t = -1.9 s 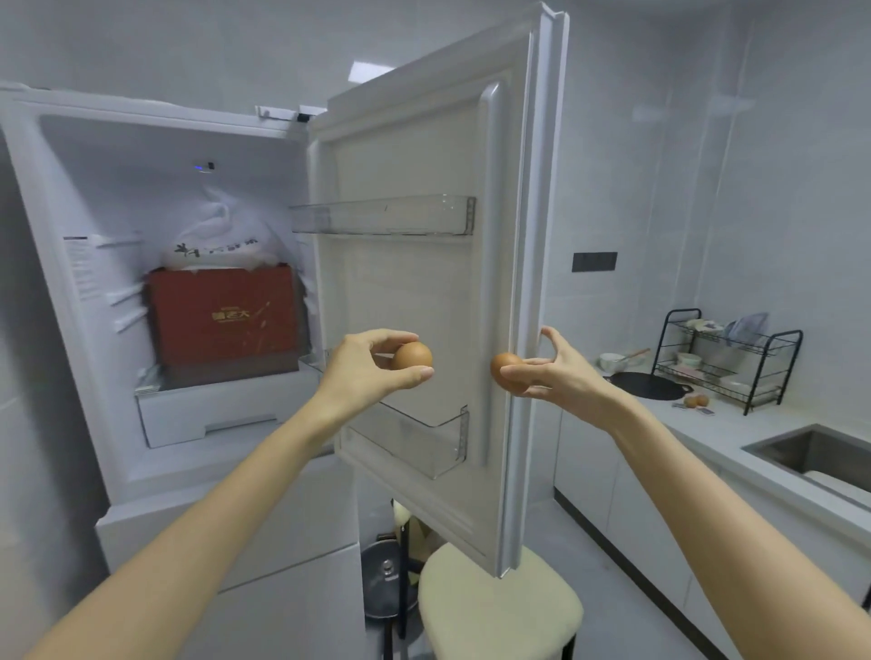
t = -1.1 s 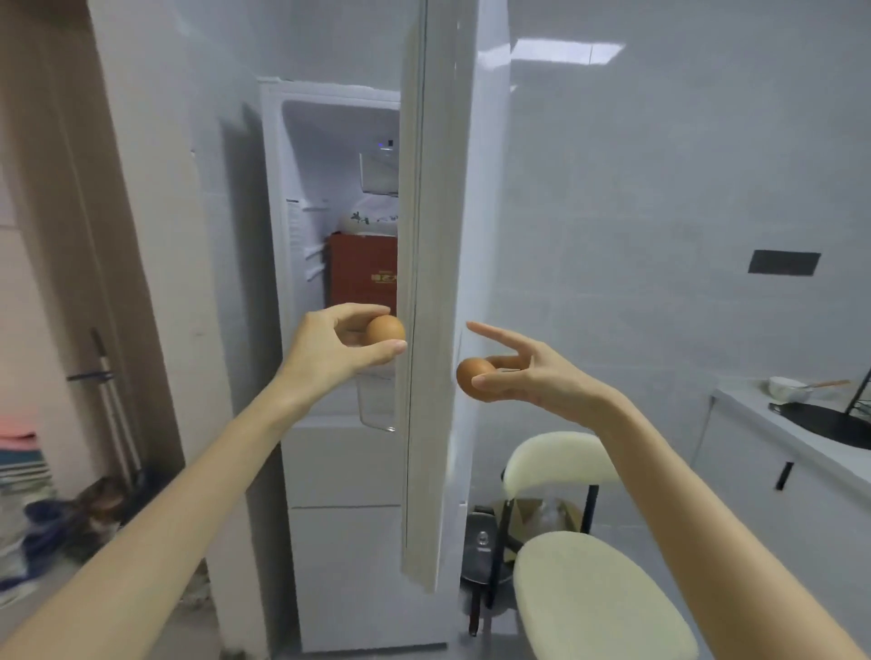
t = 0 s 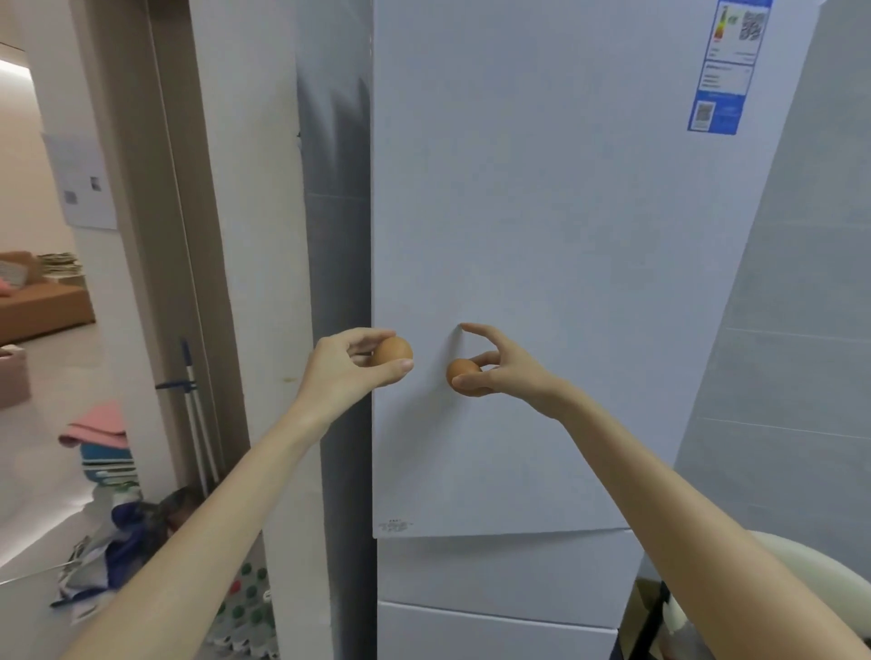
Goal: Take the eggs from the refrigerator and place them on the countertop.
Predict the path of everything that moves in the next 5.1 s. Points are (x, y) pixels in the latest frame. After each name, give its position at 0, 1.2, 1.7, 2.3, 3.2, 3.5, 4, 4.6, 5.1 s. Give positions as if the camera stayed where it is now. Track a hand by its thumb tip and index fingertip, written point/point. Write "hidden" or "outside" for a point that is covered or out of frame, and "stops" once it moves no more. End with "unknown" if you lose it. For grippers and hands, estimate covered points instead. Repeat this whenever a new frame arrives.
white refrigerator door: (558, 252) (537, 272) (537, 272) hidden hidden hidden hidden hidden hidden
light brown egg: (393, 354) (590, 402) outside outside outside outside outside outside outside
brown egg: (463, 374) (688, 458) outside outside outside outside outside outside outside
left hand: (412, 364)/(396, 331) (619, 428)/(601, 386) outside outside outside outside outside outside outside
right hand: (457, 381)/(460, 326) (682, 467)/(697, 428) outside outside outside outside outside outside outside

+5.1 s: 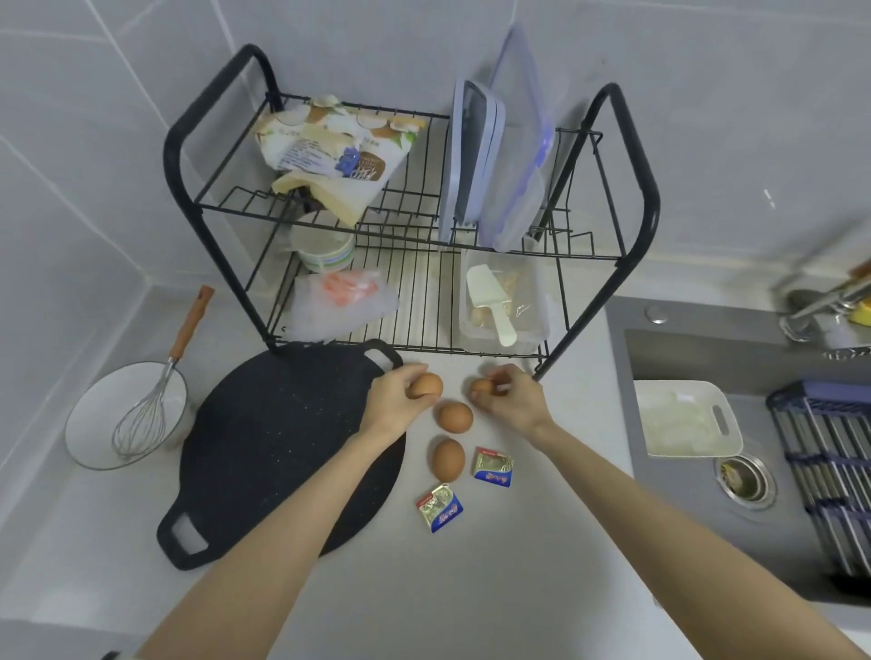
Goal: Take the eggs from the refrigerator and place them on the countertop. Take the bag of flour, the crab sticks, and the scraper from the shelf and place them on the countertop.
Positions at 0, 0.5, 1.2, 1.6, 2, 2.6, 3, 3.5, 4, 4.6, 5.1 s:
light brown egg: (427, 386) (412, 376) stops
coconut flour bag with blue clip: (321, 147) (321, 147) (321, 147) (321, 147) (321, 147) (309, 124) (293, 153) (329, 173) (290, 119) (429, 406) (584, 483)
coconut flour bag with brown label: (354, 165) (354, 165) (354, 165) (354, 165) (354, 165) (331, 129) (325, 184) (358, 220) (352, 205) (489, 448) (624, 490)
left hand: (436, 399)/(425, 366) (415, 396)/(411, 370) (342, 461)/(344, 415) (191, 260)/(194, 200) (215, 195)/(201, 115) (213, 189)/(188, 93) (268, 197)/(256, 97) (259, 174)/(308, 147) (198, 157)/(242, 87) (348, 456)/(391, 404) (524, 509)/(591, 482)
right hand: (473, 393)/(488, 375) (497, 395)/(497, 381) (481, 434)/(459, 409) (310, 239)/(293, 193) (315, 197)/(312, 177) (337, 162)/(305, 166) (326, 172)/(305, 162) (384, 236)/(332, 192) (392, 252)/(326, 187) (553, 536)/(502, 477) (688, 558)/(651, 495)

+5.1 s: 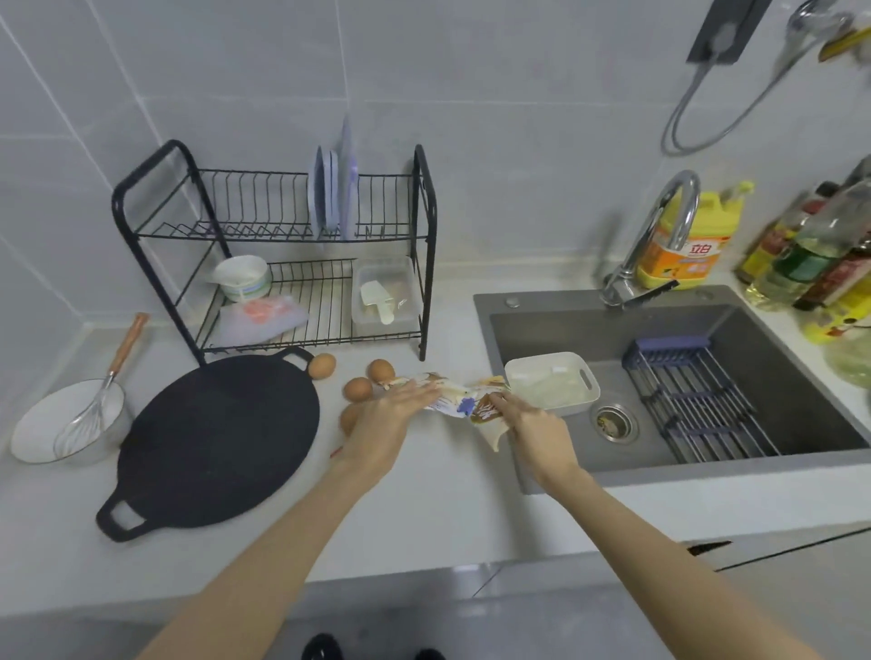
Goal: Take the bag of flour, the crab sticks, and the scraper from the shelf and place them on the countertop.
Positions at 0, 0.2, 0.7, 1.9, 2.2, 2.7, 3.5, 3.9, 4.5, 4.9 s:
coconut flour bag with brown label: (483, 410) (481, 396) (473, 402) (489, 384) stops
plastic bag of crab sticks: (259, 318) (259, 318) (259, 318) (245, 321) (255, 328) (241, 319) (350, 446) (409, 479) (417, 467) (417, 467)
left hand: (396, 415)/(437, 385) (397, 418)/(444, 380) (418, 404)/(451, 372) (222, 359)/(227, 329) (220, 361)/(226, 327) (213, 345)/(213, 312) (321, 428)/(326, 413) (368, 475)/(376, 451) (304, 367)/(314, 348) (292, 347)/(303, 334)
right hand: (518, 432)/(489, 396) (513, 406)/(489, 375) (505, 421)/(488, 372) (261, 311)/(258, 292) (251, 313)/(270, 299) (256, 298)/(254, 295) (361, 421)/(371, 417) (428, 458)/(435, 443) (371, 308)/(377, 299) (378, 304)/(377, 298)

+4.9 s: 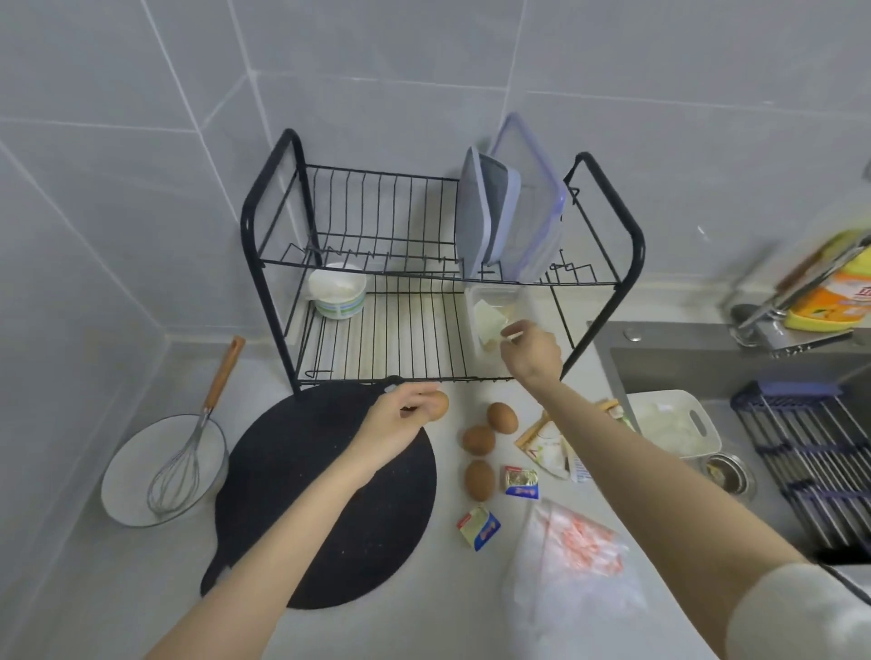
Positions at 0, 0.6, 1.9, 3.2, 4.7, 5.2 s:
pale plastic scraper: (493, 324) (493, 448) hidden hidden (492, 583) (492, 583)
black round griddle pan: (324, 493) (324, 493) (324, 493) (336, 488) (223, 540) (230, 524)
white bowl with whisk: (165, 471) (165, 471) (165, 471) (196, 468) (305, 549) (313, 515)
left hand: (432, 404)/(441, 385) (446, 466)/(451, 441) (262, 649)/(262, 603) (214, 586)/(206, 591) outside outside
right hand: (511, 342)/(504, 333) (557, 460)/(551, 457) (419, 598)/(395, 575) (250, 468)/(248, 440) (352, 520)/(330, 501) (360, 499)/(340, 478)

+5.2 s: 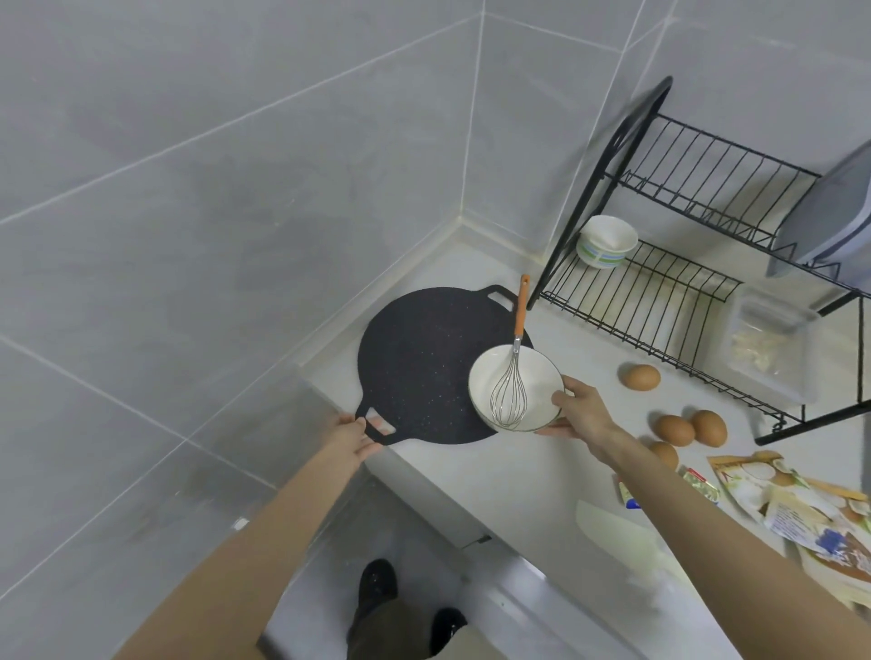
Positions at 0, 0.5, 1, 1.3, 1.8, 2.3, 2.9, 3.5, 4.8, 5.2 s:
coconut flour bag with blue clip: (796, 512) (796, 512) (796, 512) (796, 512) (796, 512) (796, 512) (796, 512) (796, 512) outside (663, 394)
coconut flour bag with brown label: (840, 555) (840, 555) (840, 555) (840, 555) (840, 555) (840, 555) (840, 555) (840, 555) outside (710, 454)
black round griddle pan: (444, 365) (455, 349) stops
white bowl with whisk: (516, 388) (541, 401) (565, 432) (565, 444) (565, 446) (592, 399) (594, 361) stops
left hand: (364, 428)/(362, 422) (387, 415)/(385, 411) (395, 400)/(396, 404) (423, 414)/(406, 394) (537, 455)/(535, 437) (547, 397)/(554, 386) (556, 345)/(572, 336) (639, 371)/(660, 356) (840, 453)/(868, 430) (649, 378)/(643, 366)
right hand: (554, 402)/(542, 380) (581, 421)/(567, 398) (607, 449)/(593, 423) (607, 463)/(595, 435) (612, 445)/(604, 451) (619, 434)/(627, 431) (601, 397)/(597, 397) (750, 471)/(745, 448) outside (743, 497)/(732, 450)

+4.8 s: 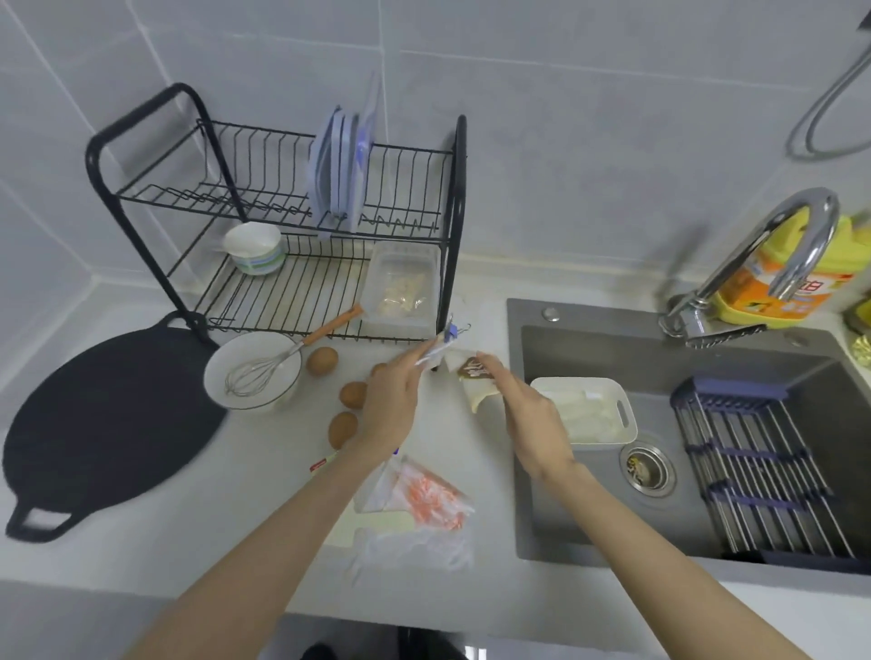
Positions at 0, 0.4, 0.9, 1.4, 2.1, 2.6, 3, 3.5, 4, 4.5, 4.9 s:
coconut flour bag with blue clip: (438, 347) (215, 394) (53, 534) (65, 527) (46, 535) (60, 517) (163, 487) (184, 517) stops
coconut flour bag with brown label: (475, 377) (293, 423) (209, 505) (186, 514) (175, 576) (202, 544) (264, 504) (273, 500) (270, 510) stops
left hand: (418, 362)/(432, 334) (191, 387)/(200, 374) (32, 509)/(52, 499) (57, 500)/(72, 489) (35, 492)/(40, 486) (61, 482)/(72, 463) (173, 476)/(182, 453) (180, 527)/(196, 490) (184, 488)/(201, 453) (310, 445)/(311, 403) (349, 448)/(344, 411)
right hand: (524, 413)/(480, 352) (339, 444)/(286, 415) (259, 537)/(195, 521) (164, 532)/(180, 477) (200, 545)/(156, 533) (137, 609)/(207, 499) (248, 561)/(253, 472) (246, 567)/(263, 470) (288, 483)/(278, 460) (385, 402)/(378, 375) (387, 390)/(368, 364)

